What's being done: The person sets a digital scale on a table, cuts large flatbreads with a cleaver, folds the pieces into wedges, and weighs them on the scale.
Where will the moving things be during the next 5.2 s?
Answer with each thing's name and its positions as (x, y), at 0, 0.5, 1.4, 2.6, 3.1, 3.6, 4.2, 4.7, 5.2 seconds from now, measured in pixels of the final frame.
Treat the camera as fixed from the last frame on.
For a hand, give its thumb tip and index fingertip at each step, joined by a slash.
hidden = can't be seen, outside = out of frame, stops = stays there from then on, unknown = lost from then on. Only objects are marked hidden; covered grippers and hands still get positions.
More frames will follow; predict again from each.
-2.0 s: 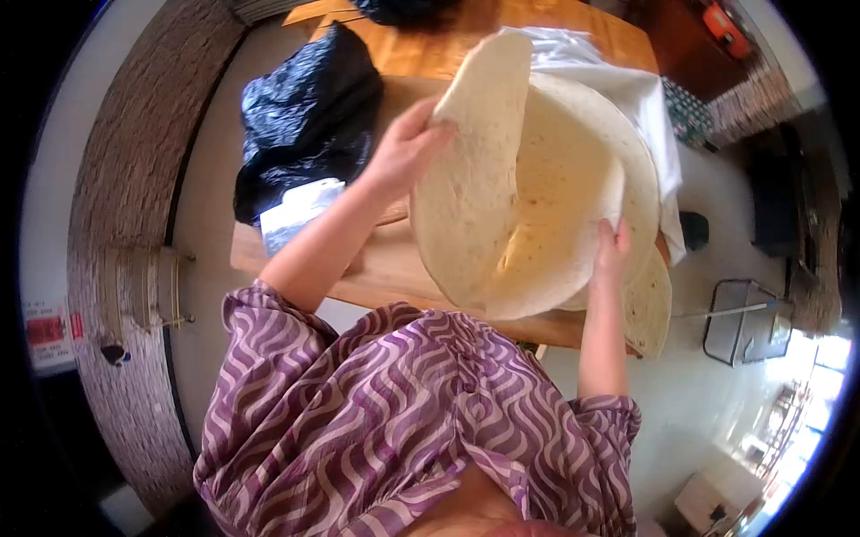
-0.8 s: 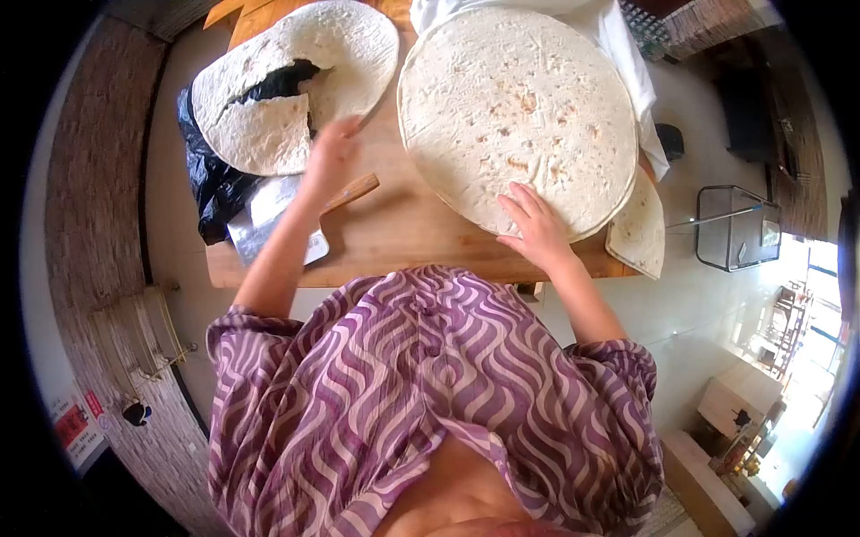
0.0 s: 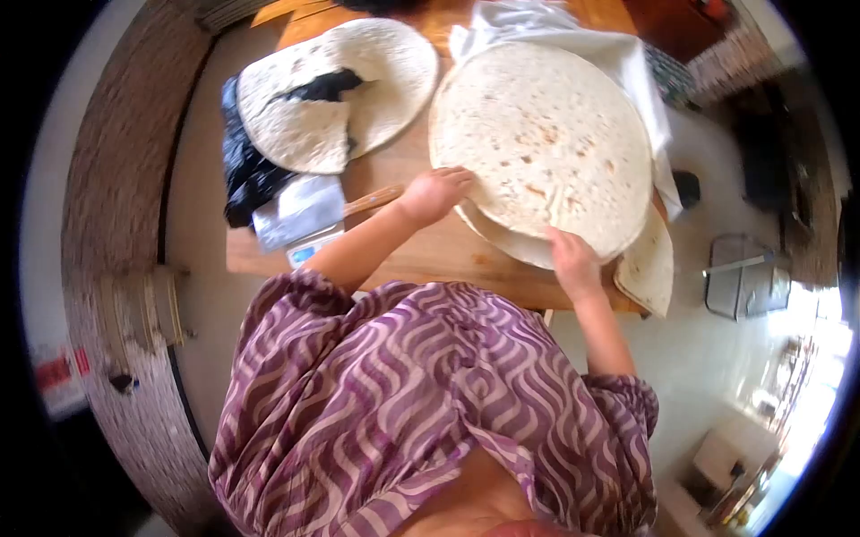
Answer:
large torn flatbread: (339, 91) (339, 91) (339, 91) (339, 91) (337, 97) (339, 99) (337, 62) (520, 81) (502, 163)
wooden-handled cleaver: (302, 212) (302, 212) (302, 212) (337, 158) (559, 159) (471, 124) stops
left hand: (460, 197)/(473, 184) (454, 183)/(470, 170) (444, 203)/(460, 187) (213, 203)/(205, 192) (257, 126)/(241, 125) (244, 109)/(248, 113) (241, 44)/(247, 46) outside (399, 149)/(406, 155)
right hand: (559, 246)/(553, 230) (585, 246)/(575, 229) (581, 262)/(574, 238) (427, 215)/(427, 194) (578, 232)/(593, 222) (400, 128)/(422, 114) (415, 3)/(418, 2) (683, 143)/(678, 137) (578, 242)/(575, 238)

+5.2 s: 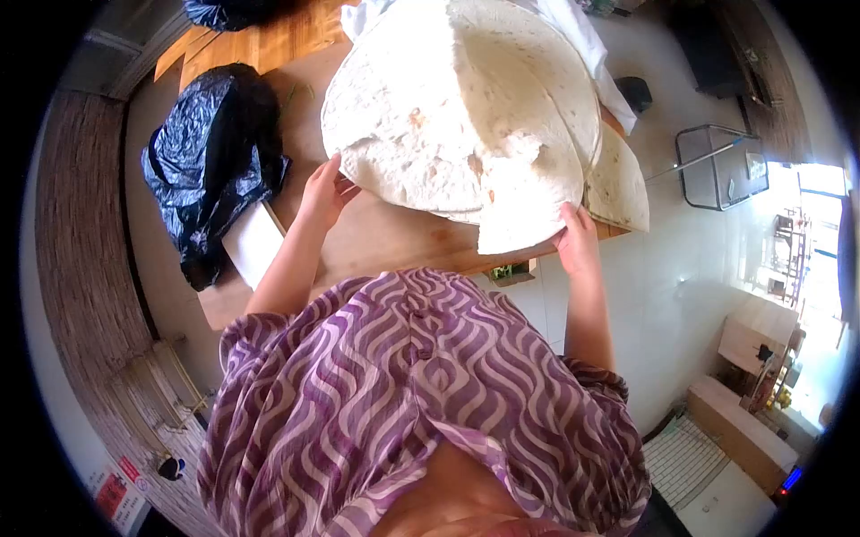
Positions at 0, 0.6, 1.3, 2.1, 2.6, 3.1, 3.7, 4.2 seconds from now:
large torn flatbread: (454, 128) (428, 164) (437, 172) (431, 144) (435, 139) (430, 144) (431, 140) (444, 125)
flatbread wedge: hidden hidden hidden hidden hidden hidden (401, 221) (431, 307)
left hand: (338, 157)/(348, 159) (331, 208)/(347, 207) (343, 213)/(358, 213) (289, 152)/(300, 153) (295, 178)/(303, 175) (310, 199)/(318, 192) (327, 196)/(338, 195) (336, 196)/(348, 200)
right hand: (565, 205)/(559, 197) (548, 212)/(534, 208) (564, 212)/(555, 204) (556, 180)/(541, 178) (596, 173)/(587, 171) (542, 178)/(547, 157) (410, 254)/(391, 233) (501, 312)/(472, 291)

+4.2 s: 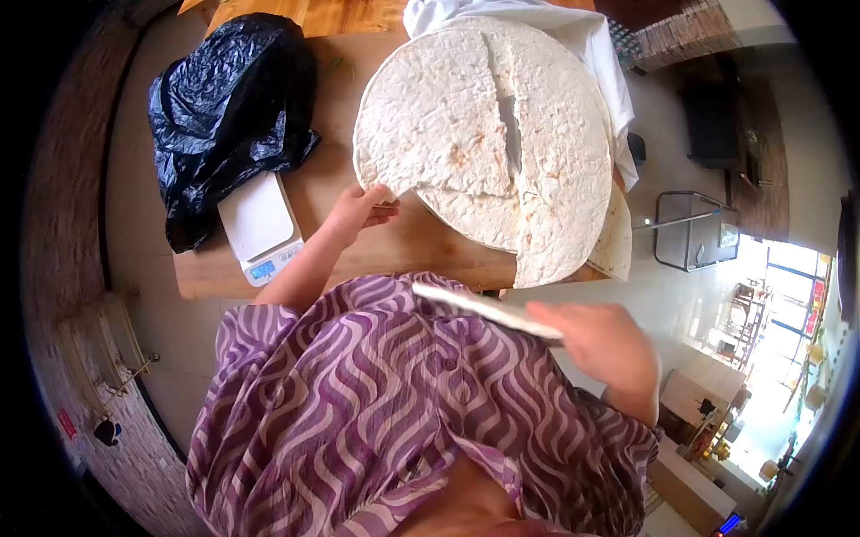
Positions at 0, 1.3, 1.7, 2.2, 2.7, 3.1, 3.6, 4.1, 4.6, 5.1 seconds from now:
large torn flatbread: (484, 141) (521, 156) (548, 159) (527, 173) (539, 173) (538, 173) (534, 168) (520, 168) (520, 168) (503, 164)
flatbread wedge: (484, 311) (446, 105) (446, 105) (446, 105) (446, 105) (446, 105) (446, 105) (446, 105) (446, 105) (433, 93)
ragged flatbread piece: hidden (583, 238) (651, 161) (579, 217) (613, 259) (614, 261) (633, 305) (546, 178) (543, 189) (450, 82)
left hand: (379, 181)/(386, 188) (391, 227)/(397, 237) (496, 207)/(498, 197) (556, 240)/(552, 254) (554, 253)/(558, 271) (571, 267)/(575, 286) (549, 261)/(548, 272) (511, 251)/(509, 252) (533, 191)/(524, 191) (399, 94)/(381, 65)
right hand: (562, 324)/(539, 302) (623, 232)/(623, 217) (678, 203)/(667, 195) (601, 222)/(588, 218) (599, 305)/(599, 287) (608, 302)/(603, 285) (637, 333)/(643, 314) (577, 232)/(589, 210) (577, 219)/(578, 217) (578, 190)/(599, 175)

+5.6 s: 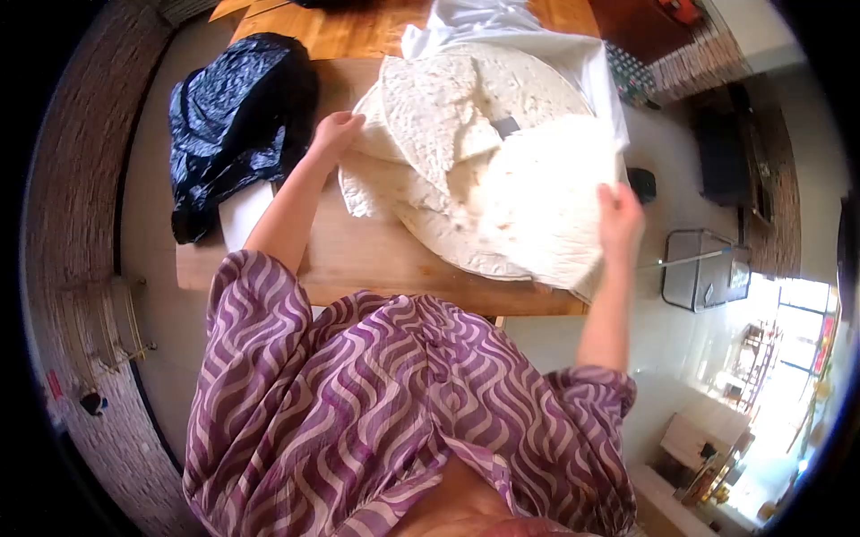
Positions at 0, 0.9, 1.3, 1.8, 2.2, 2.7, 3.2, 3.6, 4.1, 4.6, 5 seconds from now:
large torn flatbread: (477, 181) (403, 132) (413, 132) (351, 197) (313, 82) (366, 32) stops
wooden-handled cleaver: (505, 128) (505, 128) (505, 128) (505, 128) (505, 128) (505, 128) (505, 128) (505, 128) (544, 180) (632, 227) (487, 134)
white digital scale: (246, 217) (246, 217) (246, 217) (246, 217) (246, 217) (246, 217) (283, 226) (318, 227) (418, 162) (522, 133) (587, 179)
left hand: (361, 116)/(357, 120) (304, 93)/(350, 103) (368, 141)/(370, 128) (281, 175)/(291, 158) (225, 77)/(233, 67) (221, 198)/(209, 185) (256, 241)/(265, 243) (280, 243)/(292, 245) (385, 168)/(397, 170) (507, 147)/(500, 148) (269, 136)/(219, 119)
right hand: (600, 187)/(606, 189) (474, 192)/(470, 186) (485, 202)/(487, 195) (377, 228)/(366, 234) (387, 23)/(371, 29) (478, 204)/(477, 194) (312, 239)/(323, 220) (440, 237)/(453, 211) (542, 266)/(555, 252) (588, 303)/(597, 297) (492, 256)/(503, 250)

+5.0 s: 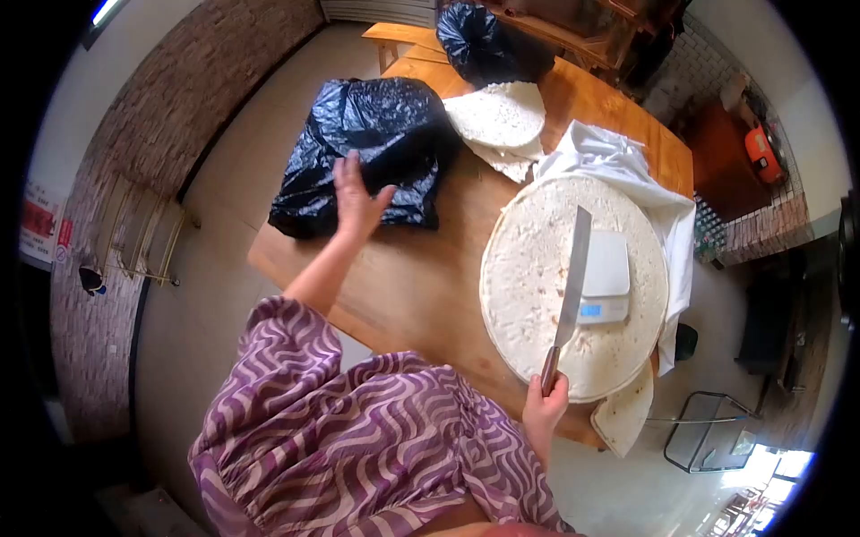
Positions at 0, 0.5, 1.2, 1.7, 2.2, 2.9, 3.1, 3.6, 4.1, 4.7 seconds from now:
round browned flatbreads: (574, 286) (574, 286) (574, 286) (574, 286) (574, 286) (574, 286) (574, 286) (574, 286) (628, 338) (601, 367)
wooden-handled cleaver: (575, 275) (550, 259) (590, 351) (660, 413) (655, 399) (660, 407) stops
white digital scale: (602, 277) (602, 277) (602, 277) (602, 277) (602, 277) (647, 336) (615, 317) (468, 270) (529, 233) (528, 237)
black plastic bag: (365, 154) (378, 146) (471, 176) (453, 161) stops
left hand: (391, 189)/(355, 151) (374, 176)/(356, 135) (462, 184)/(462, 162) (487, 290)/(493, 275) (616, 353)/(614, 342) (617, 344)/(613, 340) (582, 325)/(581, 321) (442, 298)/(440, 294) (504, 250)/(499, 244) (566, 343)/(567, 342)
right hand: (536, 376)/(546, 374) (482, 330)/(490, 331) (559, 406)/(566, 409) (622, 440)/(627, 445) (643, 433)/(650, 430) (650, 357)/(647, 352) (614, 349)/(613, 344) (581, 374)/(597, 353) (595, 371)/(598, 363) (586, 430)/(594, 416)

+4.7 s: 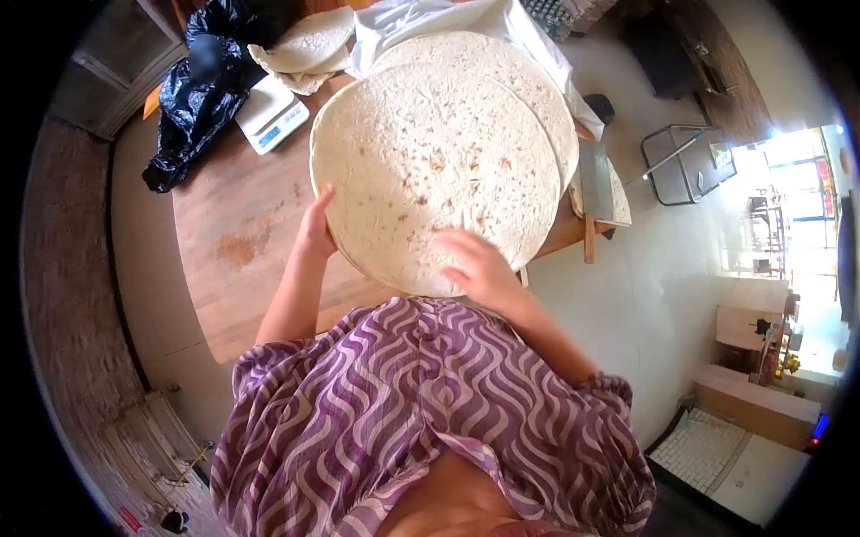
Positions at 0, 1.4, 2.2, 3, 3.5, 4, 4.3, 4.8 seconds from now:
round browned flatbreads: (434, 177) (267, 278) (273, 273) (263, 292) (259, 303) (258, 311) stops
wooden-handled cleaver: (595, 181) (595, 181) (595, 181) (601, 195) (627, 146) (298, 224) (299, 236) (298, 239)
left hand: (330, 181)/(352, 179) (228, 368)/(218, 355) (262, 370)/(260, 359) (276, 376)/(277, 368) (286, 378)/(291, 371) (305, 377)/(322, 375) stops
right hand: (442, 269)/(438, 243) (335, 231)/(345, 231) (356, 243)/(365, 245) (572, 290)/(587, 265) (586, 291)/(601, 271) (341, 346)/(333, 333) (333, 351)/(327, 337) (335, 348)/(327, 330)

